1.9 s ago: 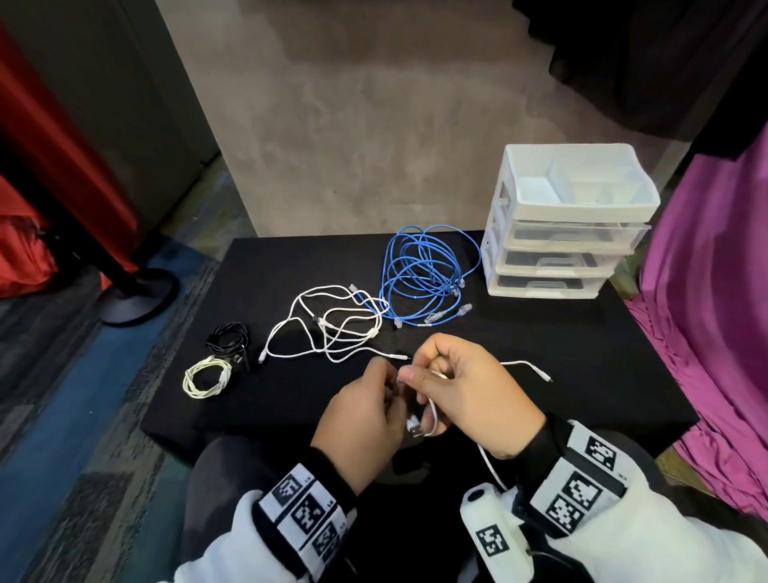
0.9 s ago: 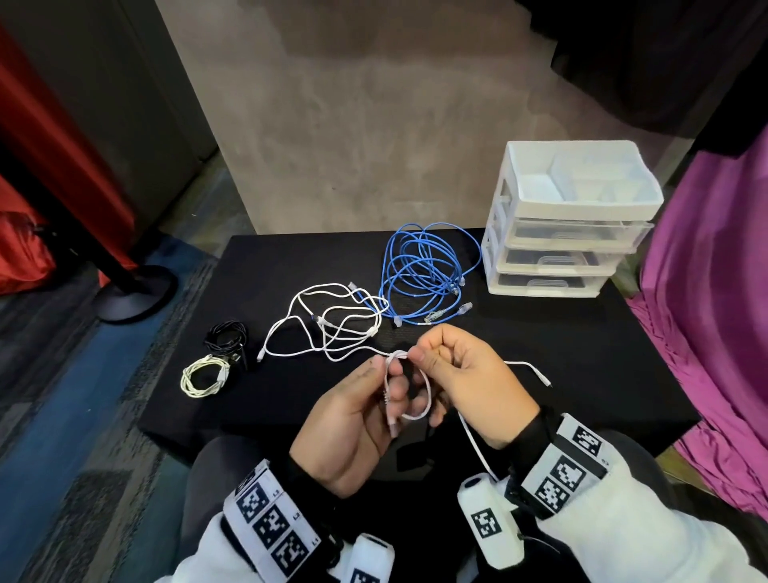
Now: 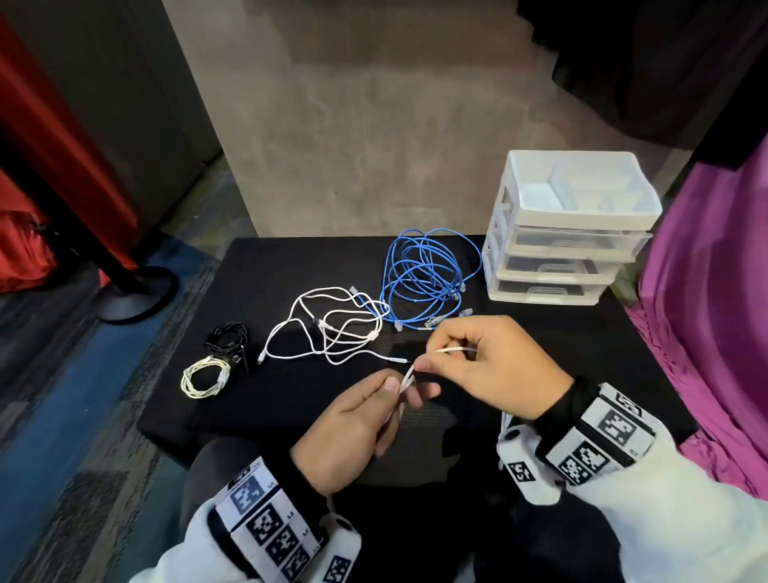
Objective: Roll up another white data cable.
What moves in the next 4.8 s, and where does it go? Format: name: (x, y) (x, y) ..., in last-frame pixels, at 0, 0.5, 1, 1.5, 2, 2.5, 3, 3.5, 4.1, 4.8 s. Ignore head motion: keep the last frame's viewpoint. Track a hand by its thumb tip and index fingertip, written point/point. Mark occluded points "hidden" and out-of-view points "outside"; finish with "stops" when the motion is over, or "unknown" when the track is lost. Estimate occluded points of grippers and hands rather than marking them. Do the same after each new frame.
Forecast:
white data cable: (410, 375) (364, 385) (408, 391) (402, 389) (404, 371) (405, 369) (394, 377) (396, 371) (403, 371) (417, 433)
left hand: (397, 378)/(414, 406) (347, 336)/(366, 349) (391, 378)/(395, 410) (384, 365)/(393, 393) (382, 364)/(401, 384) (385, 364)/(398, 388) (360, 347)/(374, 370) (369, 348)/(388, 362) (377, 348)/(401, 362) (410, 368)/(420, 391)
right hand: (417, 359)/(435, 368) (395, 438)/(397, 451) (439, 358)/(437, 362) (422, 380)/(408, 398) (410, 390)/(404, 378) (413, 393)/(422, 378) (441, 388)/(447, 394) (426, 389)/(430, 384) (421, 386)/(430, 376) (402, 410)/(393, 392)

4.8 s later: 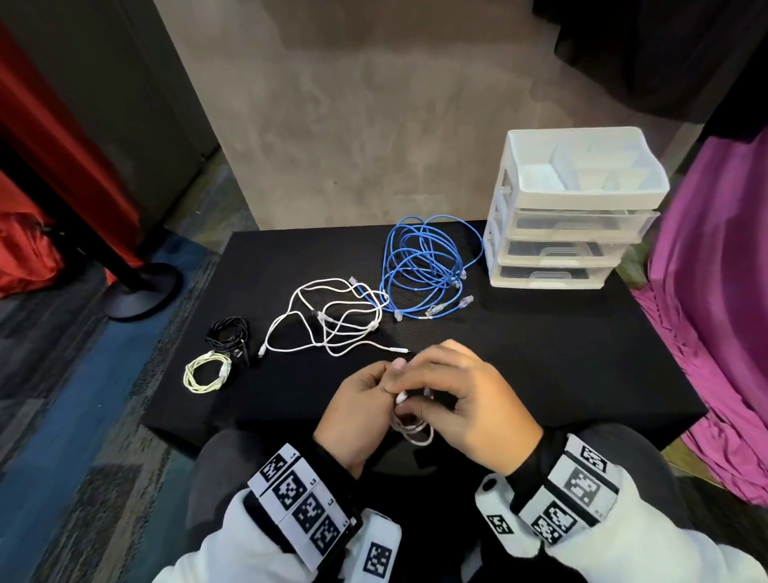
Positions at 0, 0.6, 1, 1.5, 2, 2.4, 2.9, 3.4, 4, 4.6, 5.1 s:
white data cable: (414, 423) (418, 418) (412, 424) (407, 412) (427, 409) (429, 402) (436, 407) (278, 352) (208, 372) (215, 357) (219, 356)
white data cable: (313, 317) (313, 317) (313, 317) (313, 317) (313, 317) (313, 317) (313, 317) (313, 317) (313, 317) (309, 326) (351, 296)
left hand: (406, 358)/(418, 381) (389, 360)/(415, 411) (394, 368)/(397, 384) (397, 379)/(402, 395) (417, 382)/(426, 390) (398, 390)/(411, 389) (412, 398)/(420, 399) (261, 352)/(264, 358) (203, 369)/(199, 375) (203, 364)/(191, 360) (249, 330)/(255, 332)
right hand: (398, 401)/(389, 383) (412, 359)/(420, 361) (413, 406)/(410, 390) (417, 397)/(403, 369) (430, 367)/(431, 368) (435, 375)/(432, 369) (423, 397)/(419, 364) (423, 397)/(417, 382) (372, 348)/(376, 343) (364, 332)/(361, 336) (419, 270)/(411, 281)

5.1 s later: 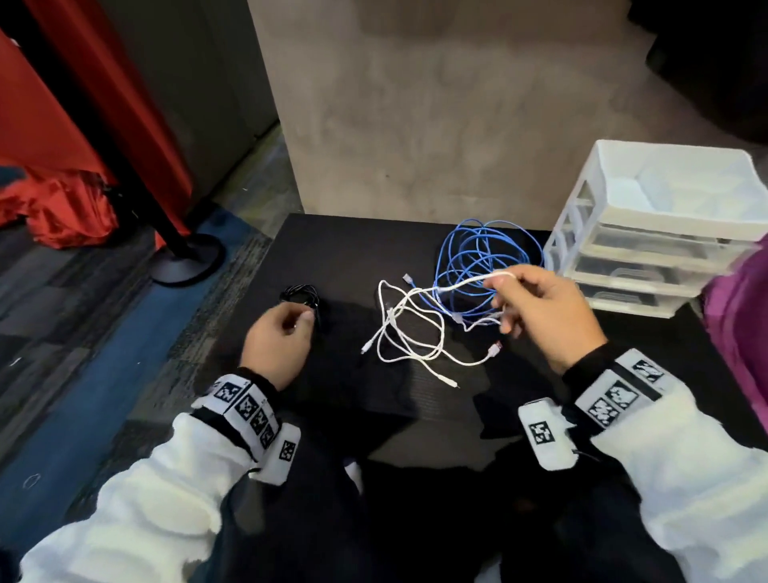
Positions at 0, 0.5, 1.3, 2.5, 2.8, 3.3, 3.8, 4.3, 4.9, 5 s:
white data cable: (432, 295) (510, 262) (539, 365) (563, 455) (550, 458) (494, 451) (488, 418) (499, 417) (448, 387) (456, 404)
left hand: (309, 314)/(314, 316) (443, 350)/(456, 336) (463, 326)/(472, 343) (493, 376)/(528, 396) (510, 403)/(505, 420) (462, 386)/(449, 392) (462, 379)/(463, 383) (470, 381)/(477, 413) (416, 342)/(434, 359) (437, 358)/(456, 364)
right hand: (496, 276)/(486, 286) (632, 240)/(597, 248) (561, 365)/(561, 308) (509, 361)/(498, 368) (497, 378)/(485, 385) (482, 380)/(489, 387) (484, 376)/(494, 381) (509, 350)/(520, 364) (454, 459)/(453, 473) (467, 450)/(471, 463)

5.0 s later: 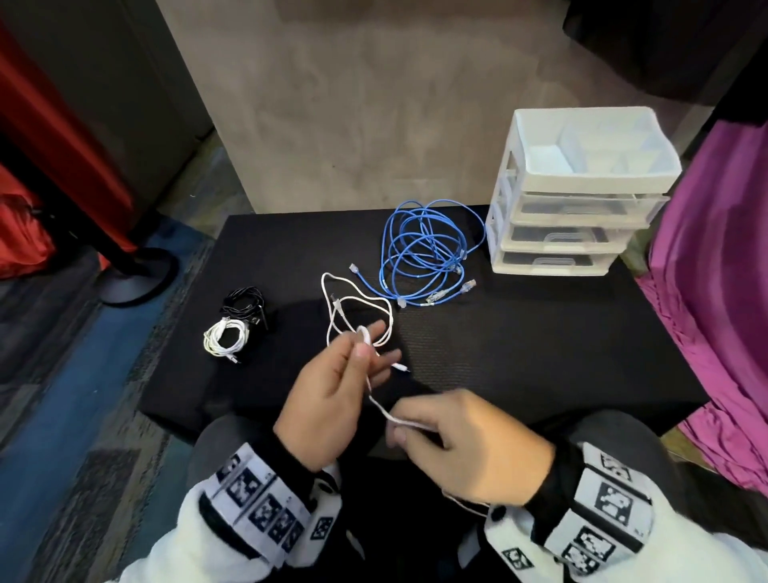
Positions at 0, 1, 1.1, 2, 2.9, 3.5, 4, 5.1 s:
white data cable: (371, 385) (355, 380) (375, 405) (370, 388) (420, 430) (410, 414) (414, 415) (402, 386)
left hand: (365, 342)/(387, 346) (351, 331)/(368, 348) (374, 355)/(384, 379) (371, 355)/(393, 369) (407, 394)/(404, 419) (391, 384)/(394, 388) (396, 382)/(406, 381) (396, 372)/(394, 384)
right hand: (400, 428)/(405, 440) (386, 449)/(406, 465) (402, 423)/(420, 437) (406, 443)/(414, 450) (424, 382)/(416, 384) (426, 371)/(424, 381) (421, 368)/(421, 380) (430, 374)/(439, 391)

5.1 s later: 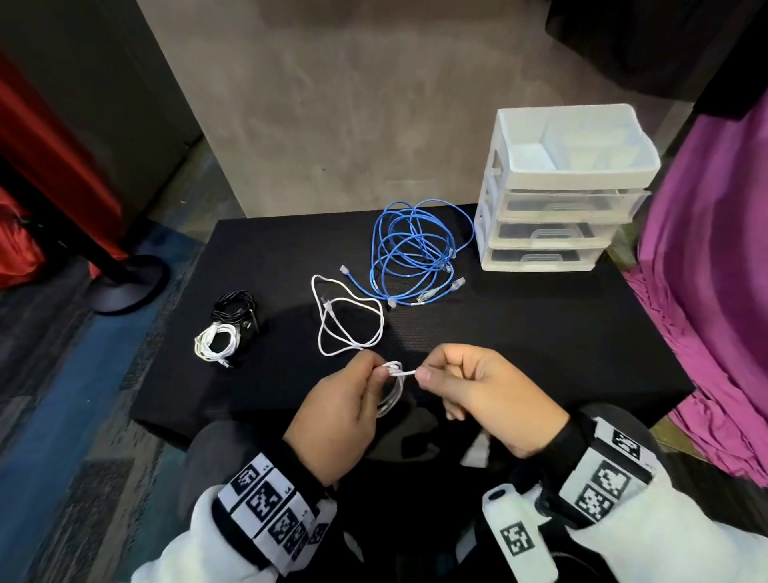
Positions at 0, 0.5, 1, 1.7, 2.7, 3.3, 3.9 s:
white data cable: (391, 385) (399, 389) (400, 385) (395, 378) (414, 388) (397, 366) (408, 367)
left hand: (385, 371)/(383, 383) (378, 362)/(390, 393) (379, 365)/(393, 383) (379, 361)/(383, 370) (400, 385)/(407, 393) (375, 360)/(383, 365) (384, 350)/(393, 353)
right hand: (418, 372)/(428, 389) (399, 380)/(385, 379) (404, 387)/(401, 361) (409, 389)/(425, 401) (447, 368)/(461, 366) (432, 366)/(444, 348) (423, 377)/(417, 382)

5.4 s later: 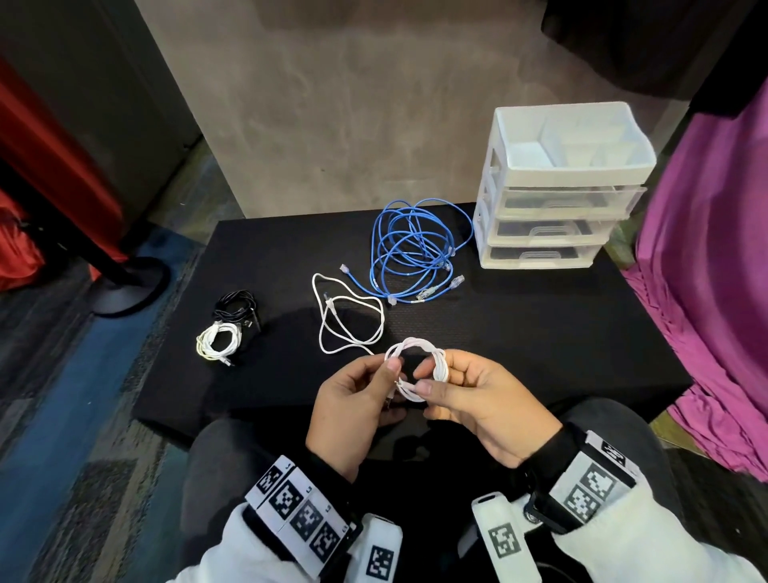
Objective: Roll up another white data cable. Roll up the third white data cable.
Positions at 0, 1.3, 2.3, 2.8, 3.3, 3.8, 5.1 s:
white data cable: (416, 369) (425, 373) (425, 374) (403, 359) (357, 358) (219, 345) (212, 346)
white data cable: (349, 317) (349, 317) (349, 317) (349, 317) (349, 317) (347, 315) (403, 317)
left hand: (395, 359)/(404, 360) (413, 382)/(415, 371) (425, 376)/(421, 372) (393, 367)/(394, 352) (338, 358)/(344, 360) (203, 345)/(204, 349) (376, 325)/(375, 338)
right hand: (417, 390)/(417, 377) (430, 391)/(422, 385) (440, 356)/(416, 346) (432, 391)/(419, 357) (361, 379)/(361, 350) (369, 354)/(372, 330) (437, 322)/(443, 338)

